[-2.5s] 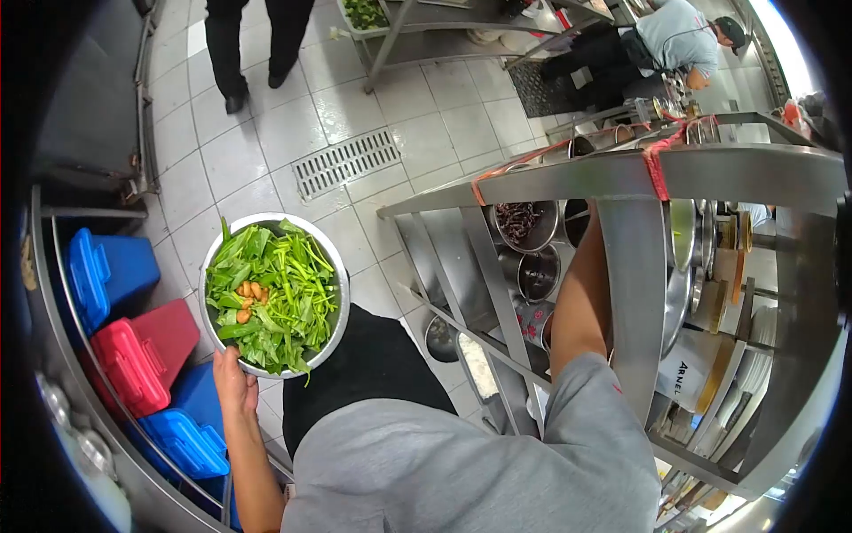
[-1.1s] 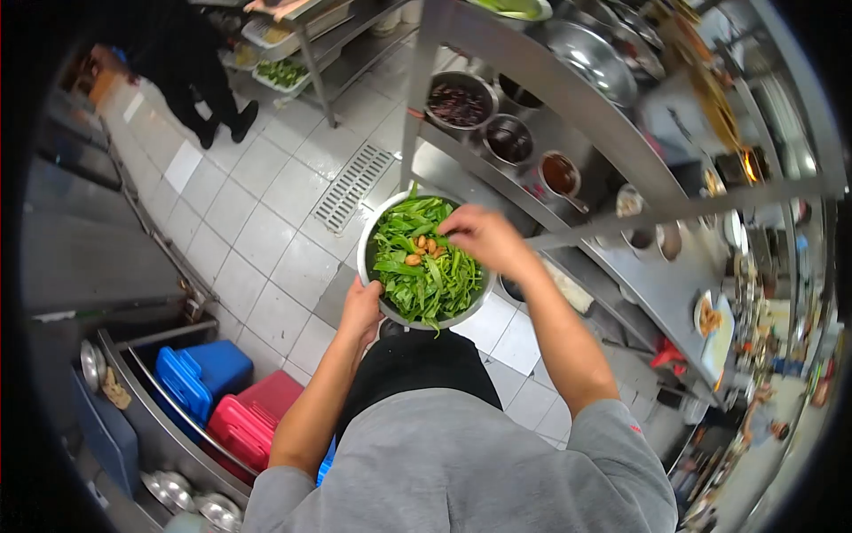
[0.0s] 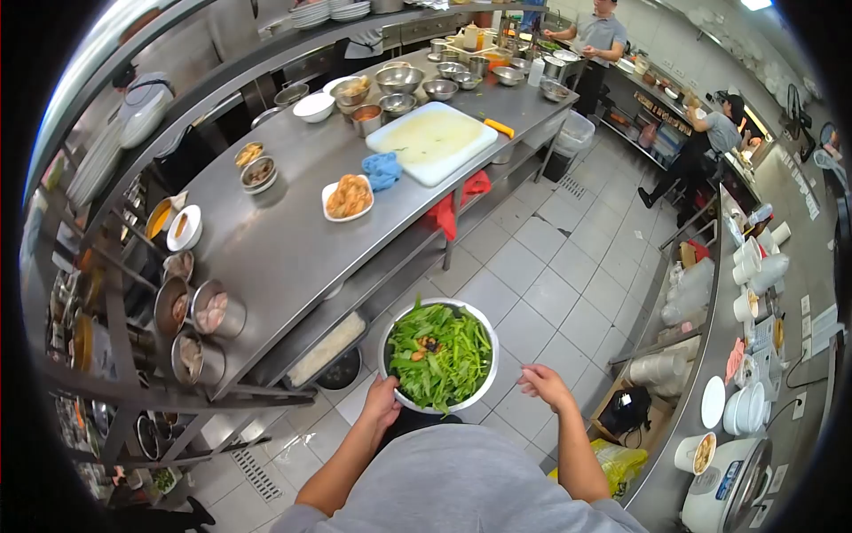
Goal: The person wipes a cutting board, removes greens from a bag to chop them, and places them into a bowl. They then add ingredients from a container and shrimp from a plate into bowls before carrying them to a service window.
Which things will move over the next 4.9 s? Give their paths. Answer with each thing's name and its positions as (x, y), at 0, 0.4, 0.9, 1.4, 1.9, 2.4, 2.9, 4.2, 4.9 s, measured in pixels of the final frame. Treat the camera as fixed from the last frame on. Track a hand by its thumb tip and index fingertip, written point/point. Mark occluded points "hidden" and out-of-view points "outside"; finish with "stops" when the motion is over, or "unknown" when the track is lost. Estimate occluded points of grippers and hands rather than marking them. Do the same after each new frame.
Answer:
steel bowl of leafy greens: (439, 356) (496, 246) (556, 125) (577, 75) (556, 34) stops
blue cloth: (382, 169) (382, 169) (382, 169) (382, 169) (374, 167) (468, 167) (511, 84) (574, 101) (502, 119)
left hand: (398, 382)/(398, 371) (450, 222)/(456, 224) (397, 156)/(396, 157) (451, 171)/(436, 178) (383, 160)/(365, 162) (477, 163)/(474, 154) (510, 82)/(499, 76) (566, 131)/(561, 123) (521, 115)/(512, 107)
right hand: (524, 374)/(522, 370) (528, 238)/(526, 236) (569, 110)/(568, 109) (583, 70)/(581, 72) (559, 57)/(555, 61) (535, 97)/(533, 99) (513, 79)/(509, 73) (577, 94)/(572, 92) (454, 57)/(445, 52)

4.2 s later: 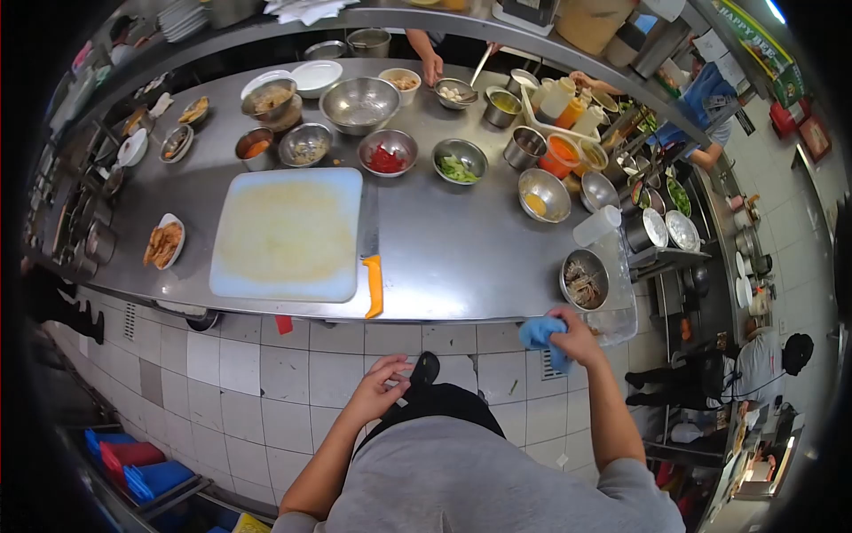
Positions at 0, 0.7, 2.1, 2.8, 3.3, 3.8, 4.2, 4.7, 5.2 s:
blue cloth: (545, 337) (411, 264) (419, 252) stops
round white bowl of fried pieces: (399, 83) (399, 83) (508, 206) (483, 248) stops
small steel bowl of chopped green vegetables: (459, 163) (459, 163) (410, 107) (404, 82) stops
small shiny steel bowl: (455, 93) (455, 93) hidden (458, 103) (556, 216) (635, 267) (623, 257) stops
tall translucent plastic container: (592, 21) (592, 21) (592, 21) (592, 21) (592, 21) (592, 21) (592, 21) (589, 18) (628, 92)
round pink lid: hidden hidden hidden hidden outside outside outside outside (656, 63)
left hand: (405, 387)/(412, 371) (421, 289)/(425, 265) (443, 100)/(438, 106) (469, 125)/(467, 118) (531, 250)/(538, 244) (593, 127)/(589, 90) (632, 45)/(597, 11) (621, 37)/(590, 2) (617, 97)/(599, 71)
right hand: (548, 338)/(545, 326) (429, 124)/(427, 108) (520, 232)/(528, 227) (526, 278)/(525, 269) (574, 229)/(576, 226) (641, 284)/(641, 281) (672, 181)/(672, 169) (626, 39)/(623, 35) (639, 108)/(660, 85)

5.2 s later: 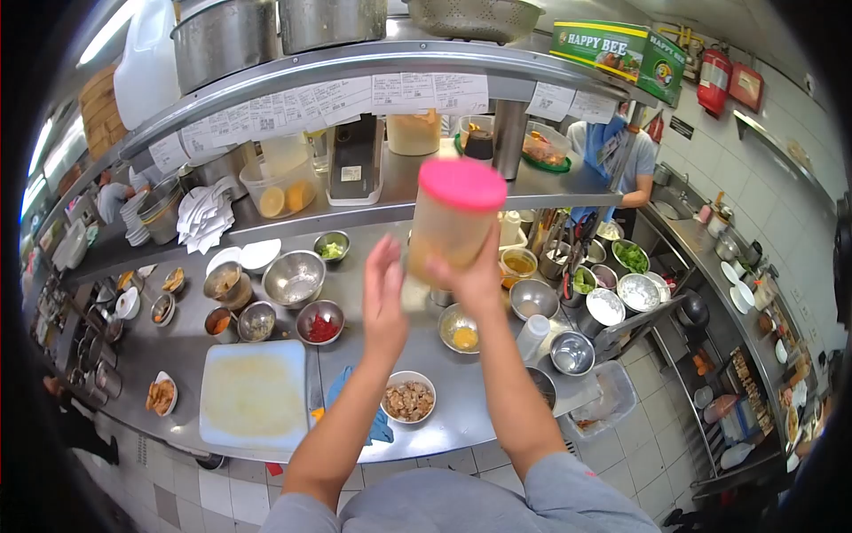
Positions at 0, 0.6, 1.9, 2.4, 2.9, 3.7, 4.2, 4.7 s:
tall translucent plastic container: (450, 229) (327, 442) (284, 449) (371, 449) (379, 432) (365, 451) stops
round pink lid: (462, 184) (361, 433) (287, 409) stops
left hand: (392, 268)/(389, 239) (294, 439)/(295, 429) (249, 435)/(262, 432) (337, 431)/(361, 434) (342, 421)/(368, 421) (325, 440)/(353, 439) stops
right hand: (421, 265)/(475, 205) (335, 444)/(350, 411) (271, 460)/(269, 456) (361, 463)/(360, 456) (363, 424)/(364, 415) (417, 389)/(409, 380) (406, 401)/(401, 389) (413, 390)/(406, 377)

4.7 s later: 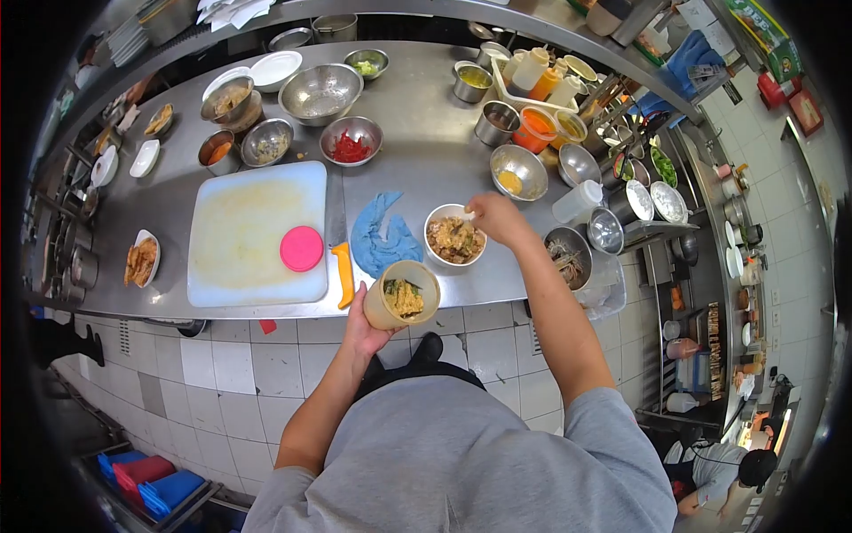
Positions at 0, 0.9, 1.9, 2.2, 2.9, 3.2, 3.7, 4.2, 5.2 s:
round white bowl of fried pieces: (455, 236) (455, 236) (455, 236) (455, 236) (455, 236) (455, 236) (455, 236) (459, 242) outside
tall translucent plastic container: (401, 296) (404, 280) (399, 287) (401, 289) (401, 288) (401, 288) (401, 288) (399, 304) (469, 426)
right hand: (476, 227)/(468, 211) (418, 277)/(413, 264) (474, 225)/(466, 213) (454, 230)/(450, 221) (452, 238)/(443, 234) (442, 238)/(441, 238) (485, 220)/(493, 216) (476, 258)/(478, 263) outside

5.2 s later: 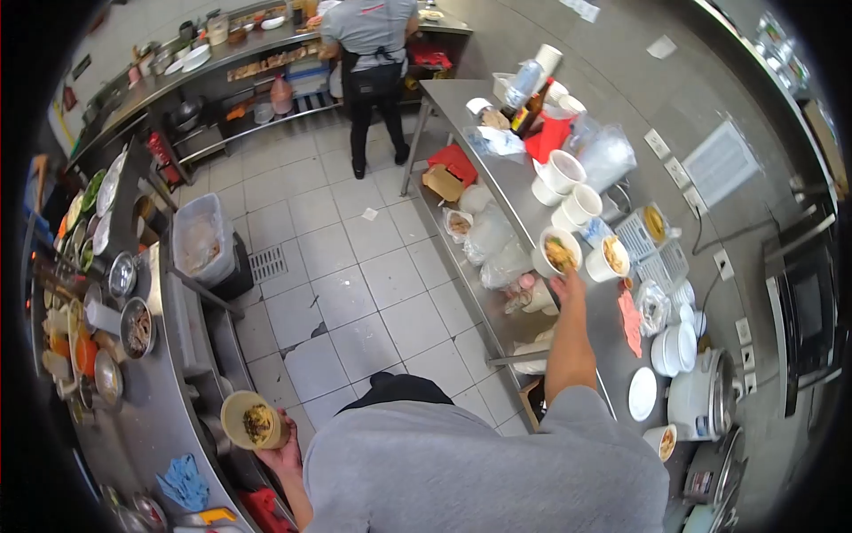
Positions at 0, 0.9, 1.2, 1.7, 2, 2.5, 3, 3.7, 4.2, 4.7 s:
tall translucent plastic container: (253, 421) outside outside outside outside stops
left hand: (247, 431)/(256, 410) outside outside unknown
right hand: (568, 264)/(564, 268) outside outside unknown

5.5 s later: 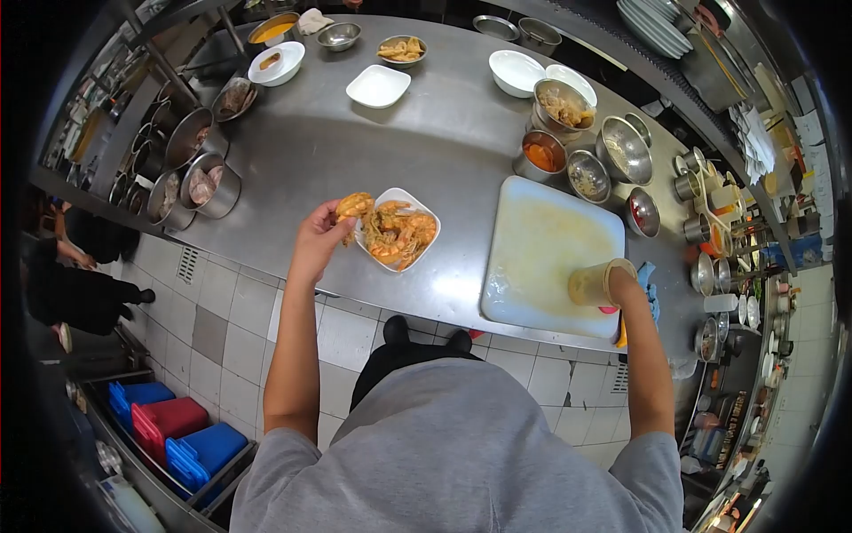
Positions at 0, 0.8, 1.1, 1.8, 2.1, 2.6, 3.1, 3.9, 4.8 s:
square white dish of shrimp: (398, 231) (398, 231) (398, 231) (398, 231) (398, 231) (398, 231) (398, 231) (397, 230) (414, 201)
single fried shrimp: (354, 205) (352, 208) (346, 211) (316, 229) (328, 244) (372, 213) (391, 211) (392, 212) (393, 182)
left hand: (353, 219)/(352, 204) (352, 220)/(351, 206) (346, 223)/(347, 209) (315, 240)/(314, 226) (329, 256)/(327, 242) (368, 226)/(368, 206) (387, 223)/(390, 206) (381, 199)/(388, 186) (382, 202)/(386, 190)
right hand: (598, 290)/(598, 284) (633, 275)/(632, 269) (485, 223)/(481, 215) (404, 235)/(394, 231) (387, 253)/(379, 246) (412, 241)/(408, 236) (416, 207)/(407, 200) (433, 267)/(429, 262) (455, 206)/(448, 203)

